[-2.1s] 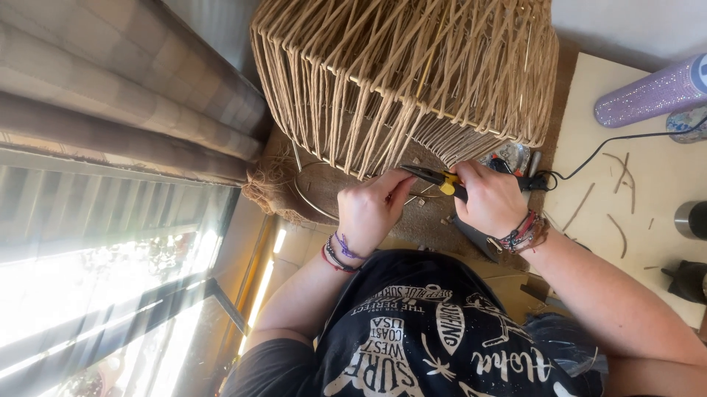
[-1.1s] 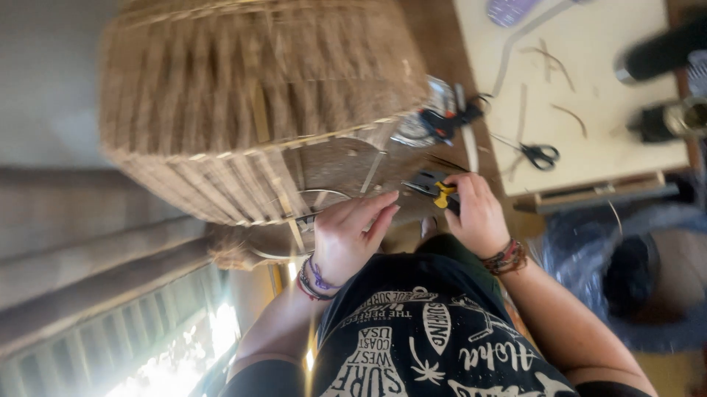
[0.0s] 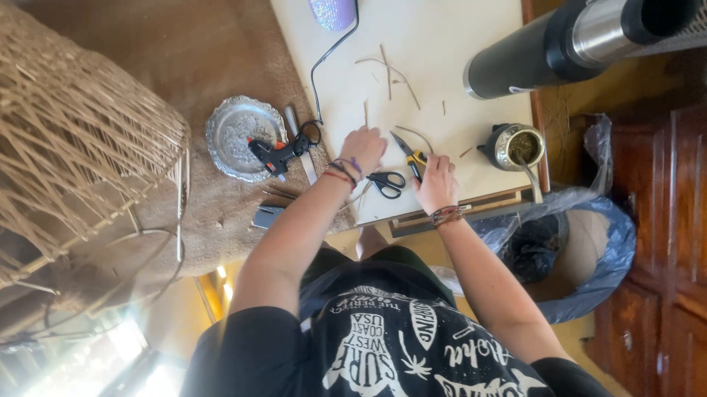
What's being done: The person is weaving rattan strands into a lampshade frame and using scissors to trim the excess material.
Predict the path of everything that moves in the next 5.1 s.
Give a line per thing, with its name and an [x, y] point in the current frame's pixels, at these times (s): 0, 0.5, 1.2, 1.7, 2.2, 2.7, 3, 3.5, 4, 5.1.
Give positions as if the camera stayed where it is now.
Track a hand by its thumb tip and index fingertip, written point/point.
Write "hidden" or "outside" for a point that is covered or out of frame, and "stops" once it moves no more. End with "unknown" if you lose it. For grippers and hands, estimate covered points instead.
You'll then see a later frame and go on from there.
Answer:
black-handled scissors: [382, 182] [401, 171] [404, 181] [434, 238] [367, 319] [368, 313] [373, 326] [394, 283] [412, 179] [391, 263]
short piece of tan rattan strand: [418, 133] [418, 133] [453, 129] [406, 203] outside outside outside outside hidden outside
left hand: [380, 162]/[380, 150] [411, 112]/[407, 103] [421, 128]/[416, 121] [383, 167]/[389, 157] [353, 260]/[364, 249] [351, 269]/[360, 260] [356, 287]/[378, 266] [370, 242]/[391, 225] [385, 171]/[393, 142] [363, 255]/[349, 246]
right hand: [415, 183]/[431, 162] [407, 185]/[406, 166] [406, 190]/[411, 172] [430, 249]/[426, 222] [383, 308]/[380, 271] [376, 301]/[379, 276] [375, 312]/[383, 293] [385, 280]/[395, 267] [414, 199]/[423, 181] [391, 270]/[394, 269]

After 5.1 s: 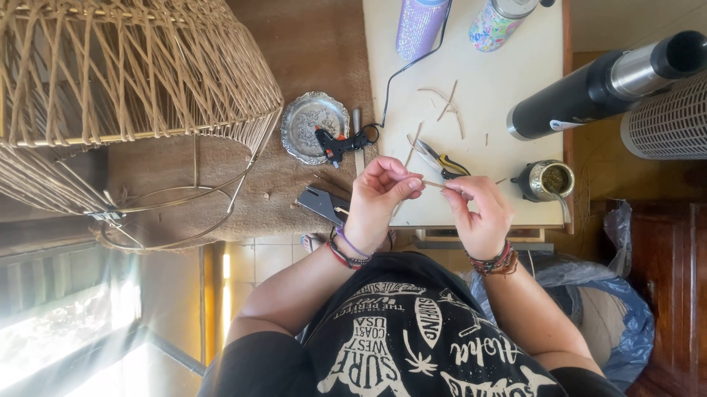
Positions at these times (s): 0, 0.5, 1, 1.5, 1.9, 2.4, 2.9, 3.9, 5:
short piece of tan rattan strand: [435, 184] [432, 194] [430, 198] [428, 214] [427, 211] [424, 209] [422, 206] [426, 204] [430, 191]
left hand: [416, 180]/[404, 174] [419, 192]/[406, 184] [408, 176]/[421, 201] [418, 217]/[417, 222] [418, 222]/[413, 214] [412, 196]/[413, 214] [413, 215]/[412, 211] [421, 202]/[407, 197] [428, 193]/[422, 191]
right hand: [443, 187]/[446, 183] [453, 187]/[444, 205] [443, 193]/[446, 198] [438, 208]/[440, 210] [437, 206]/[440, 214] [433, 204]/[437, 203] [431, 206]/[436, 207] [433, 205]/[435, 206] [434, 196]/[426, 206]

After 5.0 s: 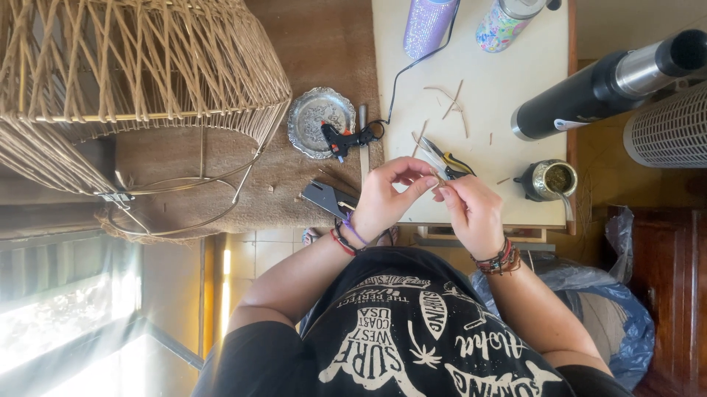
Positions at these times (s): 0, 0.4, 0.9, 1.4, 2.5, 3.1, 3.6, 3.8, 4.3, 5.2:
right hand: [443, 186]/[435, 196] [446, 184]/[438, 202] [444, 185]/[444, 191] [455, 183]/[447, 191] [457, 177]/[449, 194] [449, 179]/[443, 196] [452, 176]/[447, 188] [450, 173]/[450, 184] [436, 177]/[444, 184] [441, 181]/[438, 181]

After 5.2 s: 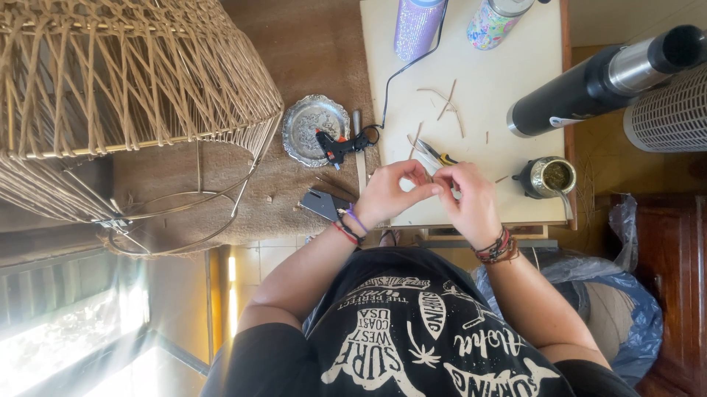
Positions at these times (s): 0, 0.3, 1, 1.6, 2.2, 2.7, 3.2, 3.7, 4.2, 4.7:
short piece of tan rattan strand: [433, 181] [436, 180] [441, 177] [441, 175] [436, 168] [436, 170] [434, 171] [441, 170] [436, 169] [441, 164]
left hand: [434, 187]/[426, 185] [435, 182]/[429, 181] [428, 177]/[433, 173] [439, 174]/[438, 173] [426, 160]/[433, 177] [431, 161]/[431, 168] [434, 165]/[431, 170] [432, 166]/[434, 169] [439, 166]/[436, 175] [414, 149]/[412, 164]
right hand: [437, 181]/[434, 180] [441, 176]/[439, 178] [448, 174]/[443, 176] [449, 174]/[444, 174] [447, 166]/[443, 167] [444, 168]/[441, 167] [440, 165]/[437, 164] [450, 168]/[446, 166] [444, 168]/[440, 168] [449, 161]/[445, 161]

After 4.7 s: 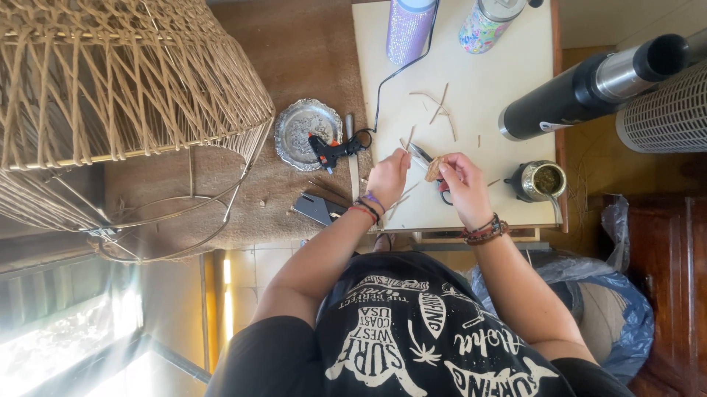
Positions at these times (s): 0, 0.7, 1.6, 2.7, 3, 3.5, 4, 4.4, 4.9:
short piece of tan rattan strand: [433, 169] [428, 165] [421, 173] [425, 180] [425, 189] stops
left hand: [406, 154]/[405, 168] [423, 171]/[419, 185] [423, 167]/[420, 188] [425, 181]/[426, 202] [419, 187]/[411, 206] [427, 190]/[425, 208] [427, 188]/[428, 211] [418, 174]/[423, 204] [416, 179]/[424, 206]
right hand: [441, 165]/[437, 165] [438, 170]/[432, 170] [425, 182]/[425, 192] [434, 163]/[430, 174] [457, 158]/[447, 175] [426, 169]/[429, 182] [424, 170]/[428, 181] [428, 166]/[431, 181] [425, 164]/[435, 184]

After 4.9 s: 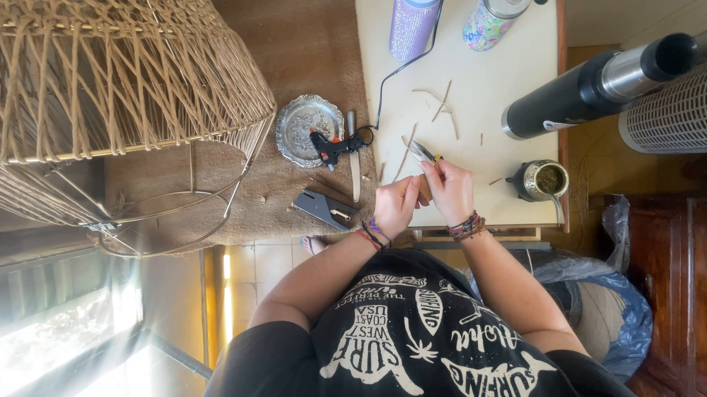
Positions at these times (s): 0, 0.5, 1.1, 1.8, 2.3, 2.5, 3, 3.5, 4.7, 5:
black-handled scissors: [421, 157] [421, 157] [421, 157] [421, 157] [421, 157] [421, 157] [441, 180] [435, 196] [450, 192] [467, 175]
short piece of tan rattan strand: [424, 185] [420, 171] [426, 175] [429, 177] [425, 181] [421, 172] [411, 168] [420, 165] [427, 166] [436, 187]
left hand: [415, 177]/[423, 203] [410, 165]/[420, 180] [427, 169]/[418, 193] [429, 172]/[423, 203] [421, 169]/[413, 198] [419, 171]/[411, 197] [404, 158]/[405, 174] [411, 158]/[407, 186] [424, 154]/[420, 177] [439, 178]/[425, 191]
right hand: [425, 162]/[434, 182] [427, 173]/[430, 170] [429, 166]/[426, 169] [435, 165]/[433, 188] [433, 168]/[434, 199] [453, 163]/[447, 193] [448, 193]/[454, 174] [424, 222]/[422, 195] [431, 204]/[435, 195] [442, 188]/[453, 163]

